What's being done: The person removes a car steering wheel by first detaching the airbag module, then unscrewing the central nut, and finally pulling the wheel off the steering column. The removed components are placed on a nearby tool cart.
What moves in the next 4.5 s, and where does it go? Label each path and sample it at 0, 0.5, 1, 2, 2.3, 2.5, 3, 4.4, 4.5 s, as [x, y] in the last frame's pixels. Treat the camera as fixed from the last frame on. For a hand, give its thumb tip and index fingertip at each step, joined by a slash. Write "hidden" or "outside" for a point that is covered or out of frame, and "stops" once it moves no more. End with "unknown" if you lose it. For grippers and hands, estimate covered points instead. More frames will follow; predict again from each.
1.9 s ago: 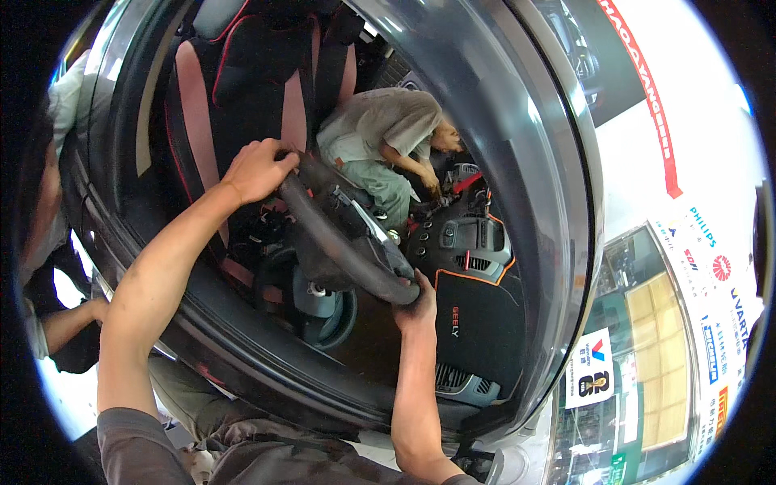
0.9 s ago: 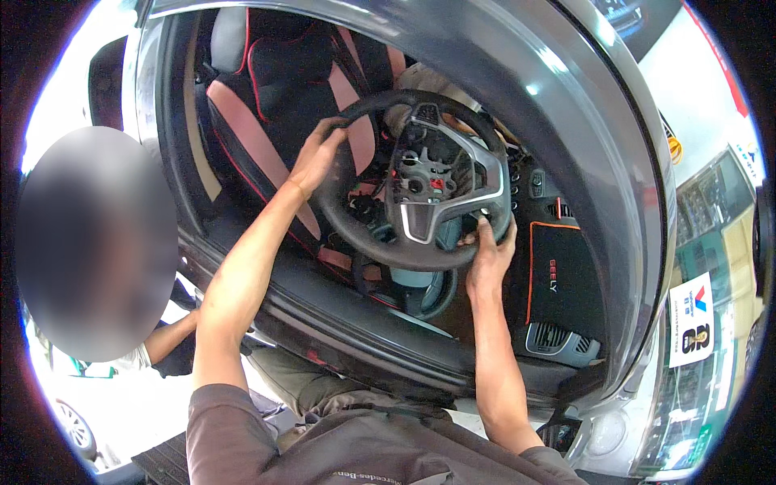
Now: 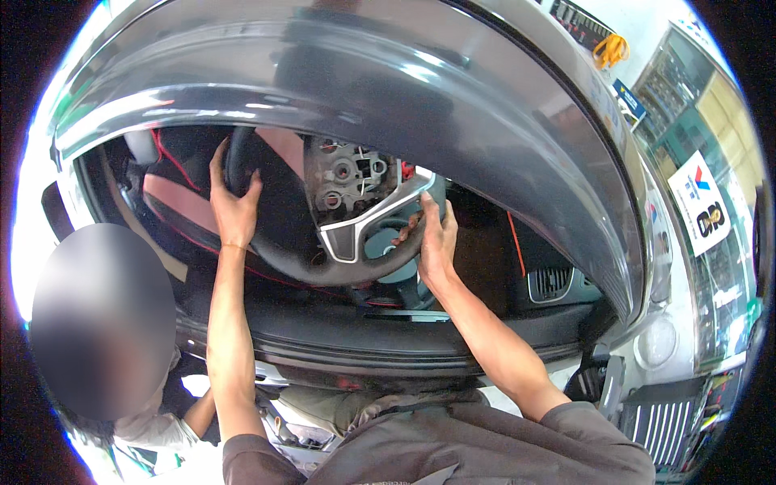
black steering wheel with silver trim: [336, 178] [336, 191] [342, 187] [341, 209] [340, 210] [340, 211] [339, 212] [348, 207] [349, 206]
left hand: [257, 174]/[229, 142] [256, 177]/[232, 143] [263, 175]/[242, 141] [272, 188]/[253, 160] [271, 188]/[253, 163] stops
right hand: [426, 197]/[421, 206] [429, 188]/[414, 211] [419, 192]/[423, 220] [411, 203]/[418, 226] [413, 203]/[417, 227] [413, 203]/[417, 227] [415, 200]/[418, 225] [422, 190]/[421, 219] [421, 190]/[420, 220]

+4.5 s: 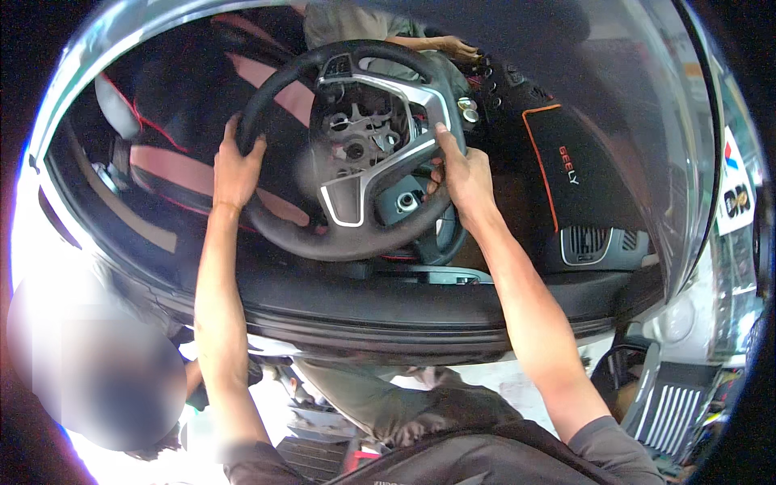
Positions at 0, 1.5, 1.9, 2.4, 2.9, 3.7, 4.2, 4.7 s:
black steering wheel with silver trim: [352, 148] [357, 378] [321, 438] [274, 484] outside outside outside outside
left hand: [258, 137]/[237, 114] outside outside outside outside outside outside outside
right hand: [437, 126]/[437, 162] [412, 169]/[411, 203] [377, 247]/[392, 261] [308, 391]/[331, 370] [338, 392]/[337, 381] [351, 441]/[384, 440] [373, 473]/[388, 460] outside/[329, 458]

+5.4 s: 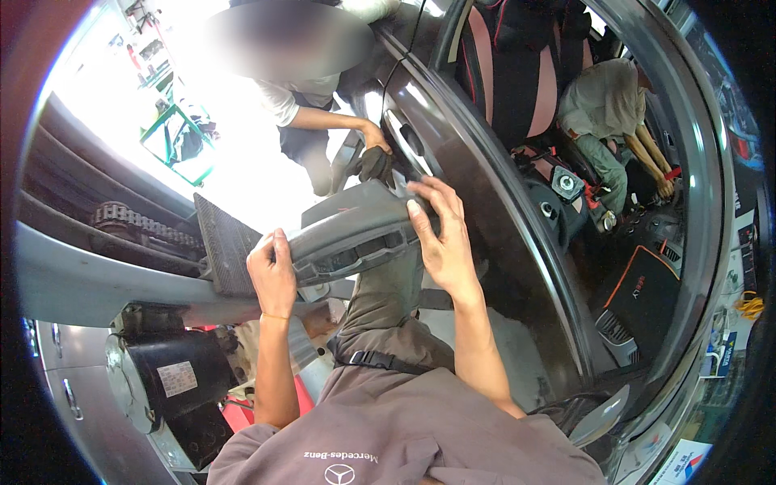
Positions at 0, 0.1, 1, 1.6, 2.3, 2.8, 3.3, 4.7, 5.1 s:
black steering wheel with silver trim: [352, 234] [358, 236] [348, 236] [369, 251] [351, 248] stops
left hand: [279, 229]/[278, 256] [277, 232]/[280, 262] [320, 253]/[314, 247] [343, 254]/[341, 251] [344, 259]/[334, 249] [312, 241]/[306, 243] [321, 241]/[313, 265] [318, 237]/[308, 250] [316, 238]/[305, 232]
right hand: [416, 208]/[421, 188] [418, 205]/[432, 179] [413, 209]/[423, 191] [397, 220]/[410, 201] [358, 263]/[382, 242] stops

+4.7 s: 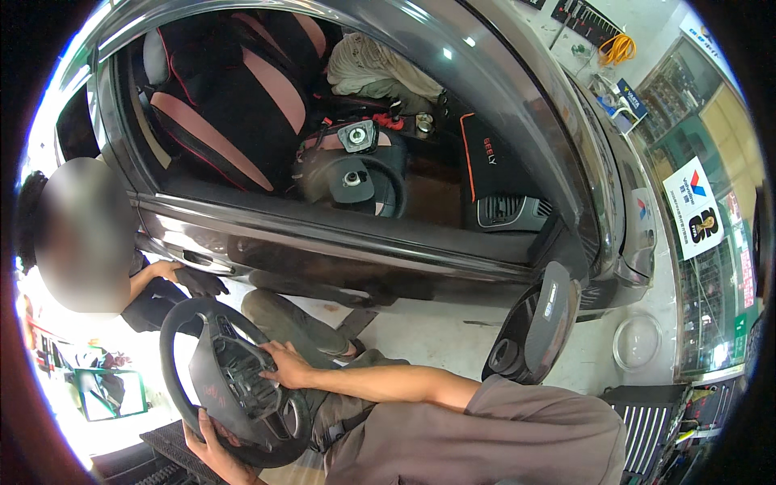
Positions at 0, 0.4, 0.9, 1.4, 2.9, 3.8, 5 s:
black steering wheel with silver trim: [236, 381] [235, 381] [233, 377] [241, 379] [226, 365] [220, 327] [228, 347]
left hand: [200, 409]/[206, 421] [200, 410]/[197, 407] [212, 410]/[203, 405] [229, 415]/[216, 395] [222, 426]/[204, 397] [205, 400]/[215, 392] [189, 402]/[188, 380]
right hand: [265, 374]/[261, 345] [265, 374]/[262, 345] [267, 373]/[265, 344] [269, 373]/[267, 343] [235, 162]/[248, 179] [239, 169]/[250, 184] [223, 186]/[231, 194]

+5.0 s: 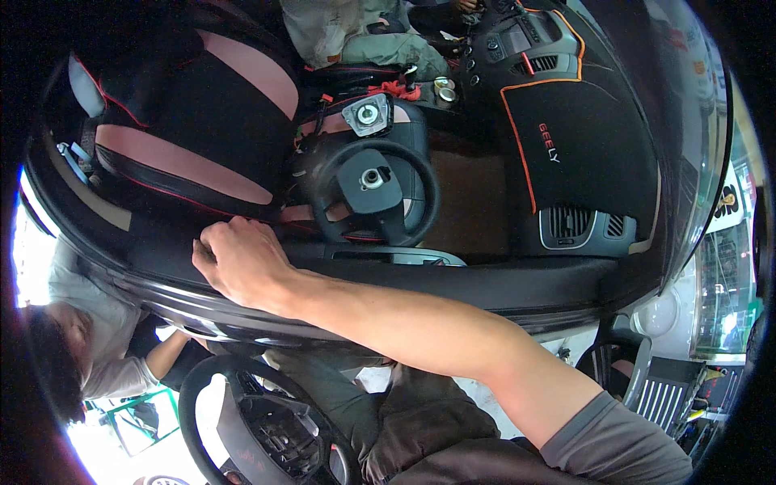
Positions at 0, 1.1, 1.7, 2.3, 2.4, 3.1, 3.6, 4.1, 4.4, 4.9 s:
black steering wheel with silver trim: [269, 434] [269, 435] [267, 444] outside outside outside outside outside outside outside
left hand: outside/[242, 483] outside/[237, 469] outside/[247, 474] outside outside outside outside outside outside outside
right hand: [203, 251]/[217, 255] [202, 246]/[222, 259] [200, 245]/[217, 254] [210, 201]/[235, 199] [218, 187]/[244, 189] [234, 142]/[258, 149] [244, 124]/[259, 112] [170, 212]/[177, 191] [272, 378]/[278, 361] [420, 420]/[425, 416]

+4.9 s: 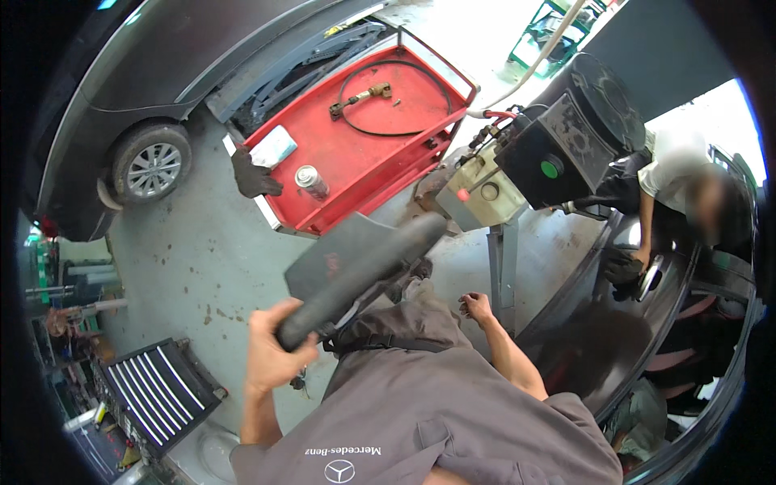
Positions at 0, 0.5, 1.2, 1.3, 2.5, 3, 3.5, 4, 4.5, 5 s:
black steering wheel with silver trim: [358, 274] [246, 206] [170, 359] [176, 370] [257, 396] [266, 346] [235, 139] [306, 108] [321, 124] [319, 112]
left hand: [313, 337]/[308, 315] [251, 276]/[245, 270] [194, 381]/[193, 383] [198, 386]/[199, 390] [229, 366]/[237, 363] [226, 321]/[233, 311] [187, 124]/[186, 128] [291, 90]/[295, 82] [287, 133]/[292, 121] [298, 92]/[296, 87]
right hand: [465, 296]/[461, 301] [489, 286]/[487, 292] [285, 256]/[289, 258] [273, 266]/[277, 267] [229, 356]/[228, 351] [256, 357]/[254, 353] [291, 377]/[291, 372] [273, 380]/[270, 377] [307, 374]/[306, 370] [307, 362]/[306, 360]

